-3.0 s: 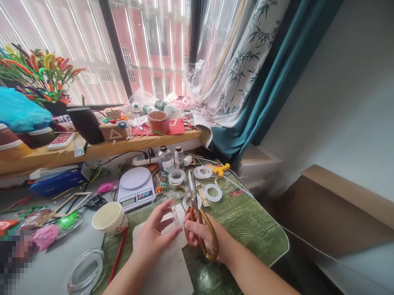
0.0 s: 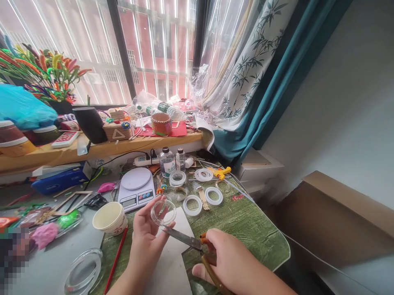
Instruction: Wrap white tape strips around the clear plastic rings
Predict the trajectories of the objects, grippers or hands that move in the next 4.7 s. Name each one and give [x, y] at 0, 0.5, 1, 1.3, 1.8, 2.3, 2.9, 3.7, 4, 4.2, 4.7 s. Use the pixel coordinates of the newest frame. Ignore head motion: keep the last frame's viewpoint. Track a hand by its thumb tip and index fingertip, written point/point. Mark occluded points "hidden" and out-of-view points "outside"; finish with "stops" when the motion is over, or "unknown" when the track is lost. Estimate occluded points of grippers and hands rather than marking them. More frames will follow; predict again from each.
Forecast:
orange-handled scissors: [202, 247] [201, 242] [201, 242] [203, 243] [206, 244] [209, 242] [207, 240] [208, 236] stops
clear plastic ring: [164, 213] [169, 216] [169, 217] [170, 218] [171, 220] [169, 220] [170, 220] [172, 221] [172, 223] [172, 224] [169, 221]
left hand: [171, 221]/[156, 205] [174, 225]/[163, 205] [173, 226]/[164, 207] [176, 227]/[166, 208] [175, 229]/[165, 211] [175, 228]/[163, 212] [174, 227]/[162, 212] [174, 230]/[163, 213] [174, 232]/[162, 218] [175, 233]/[162, 219] [175, 229]/[161, 216]
right hand: [198, 277]/[205, 254] [198, 266]/[205, 246] [198, 261]/[211, 251] [199, 261]/[213, 253] [204, 268]/[219, 256] [205, 263]/[223, 251] [203, 259]/[222, 247] [204, 256]/[223, 239] [208, 258]/[223, 238] [210, 256]/[223, 236] [209, 252]/[224, 236]

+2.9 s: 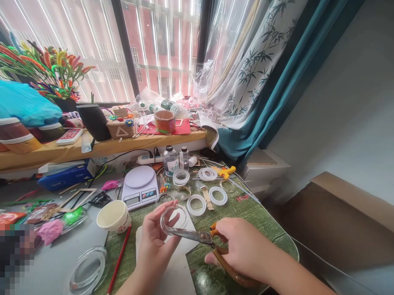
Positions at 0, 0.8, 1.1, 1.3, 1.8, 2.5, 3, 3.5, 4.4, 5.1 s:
right hand: [208, 261]/[227, 249] [209, 258]/[228, 241] [213, 260]/[229, 239] [215, 258]/[228, 237] [214, 254]/[229, 237] [212, 242]/[225, 235] [210, 241]/[222, 236] [207, 246]/[223, 247] [206, 262]/[222, 248] [207, 256]/[223, 247]

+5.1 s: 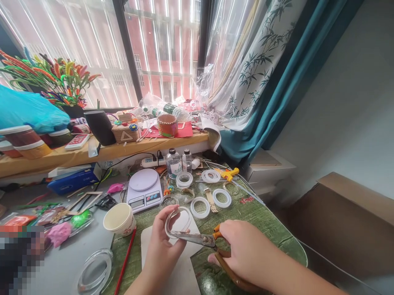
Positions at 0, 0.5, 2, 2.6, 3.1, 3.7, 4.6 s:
orange-handled scissors: [214, 243] [216, 244] [211, 242] [207, 242] [207, 243] [205, 249] [208, 249]
clear plastic ring: [178, 223] [179, 224] [174, 227] [171, 225] [171, 225] [166, 225] [171, 227]
left hand: [188, 229]/[175, 210] [189, 232]/[180, 207] [168, 210]/[179, 211] [166, 210]/[176, 209] [165, 212]/[175, 208] [156, 214]/[169, 207] [163, 211]/[176, 207]
right hand: [212, 258]/[228, 249] [215, 261]/[230, 251] [208, 264]/[222, 248] [205, 256]/[218, 245] [205, 257]/[219, 249] [202, 264]/[216, 258] [204, 273]/[215, 252]

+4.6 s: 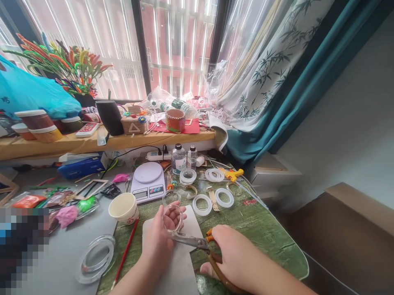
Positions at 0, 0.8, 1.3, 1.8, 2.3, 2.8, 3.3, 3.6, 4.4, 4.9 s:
orange-handled scissors: [207, 246] [203, 245] [204, 244] [201, 248] [201, 245] [229, 230] [233, 226] stops
clear plastic ring: [172, 220] [170, 218] [169, 217] [167, 217] [166, 217] [162, 220] [164, 224] [164, 223] [171, 223] [165, 223]
white and beige strip: [213, 200] [213, 200] [213, 200] [213, 200] [213, 200] [213, 200] [213, 200] [212, 200] [177, 214] [174, 242]
left hand: [166, 205]/[179, 202] [162, 204]/[174, 198] [160, 205]/[169, 197] [159, 205]/[167, 197] [158, 205]/[167, 197] [147, 203]/[167, 201] [152, 202]/[173, 208] [156, 202]/[170, 207] [163, 205]/[176, 205] [157, 218]/[172, 209]
right hand: [203, 269]/[214, 249] [198, 265]/[213, 259] [200, 264]/[212, 248] [197, 268]/[207, 262] [196, 260]/[206, 256] [230, 237]/[239, 240] [228, 205]/[222, 201] [212, 193]/[214, 192] [174, 214]/[182, 226] [168, 223]/[176, 248]

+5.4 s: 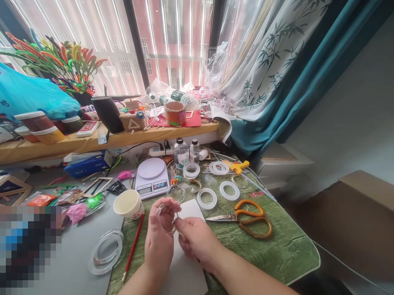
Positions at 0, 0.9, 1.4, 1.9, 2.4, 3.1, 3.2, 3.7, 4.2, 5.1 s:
clear plastic ring: [166, 219] [164, 210] [185, 201] [182, 200] [189, 204] [185, 211] [181, 203] [176, 200] [190, 215] [192, 215]
white and beige strip: [175, 221] [197, 218] [199, 217] [205, 204] [205, 200] [202, 208] [204, 214] [203, 211] [200, 216] [199, 214]
left hand: [153, 213]/[170, 202] [149, 197]/[165, 193] [180, 202]/[180, 198] [188, 212]/[190, 210] [189, 216]/[201, 213] [189, 216]/[184, 193] [184, 209]/[181, 191] [169, 198]/[175, 187] [192, 223]/[190, 196] [192, 221]/[192, 196]
right hand: [174, 220]/[183, 242] [188, 201]/[192, 216] [192, 200]/[192, 209] [200, 206]/[196, 200] [198, 199]/[192, 202] [195, 208]/[185, 212] [202, 201]/[190, 205] [202, 199]/[192, 204] [196, 203]/[194, 213] [198, 206]/[201, 221]

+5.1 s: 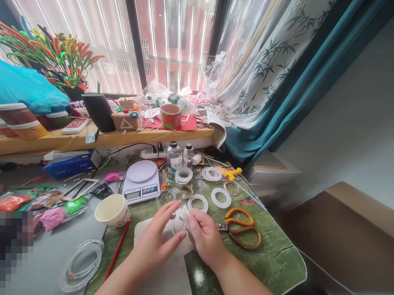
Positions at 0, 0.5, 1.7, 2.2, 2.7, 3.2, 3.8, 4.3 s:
clear plastic ring: [180, 223] [179, 221] [171, 220] [171, 220] [177, 223] [174, 221] [177, 224] [177, 227]
white and beige strip: [188, 223] [186, 222] [174, 228] [181, 232] [186, 221] [185, 217] stops
left hand: [181, 230]/[182, 203] [180, 224]/[182, 204] [176, 220]/[180, 204] [175, 221]/[178, 207] [184, 240]/[179, 204] [184, 230]/[179, 204] [186, 236]/[182, 206] [189, 240]/[186, 211]
right hand: [188, 214]/[190, 230] [184, 215]/[183, 226] [175, 232]/[170, 247] [170, 236]/[169, 244] [185, 225]/[180, 228] [182, 219]/[176, 220] [182, 219]/[175, 222] [184, 216]/[178, 230]

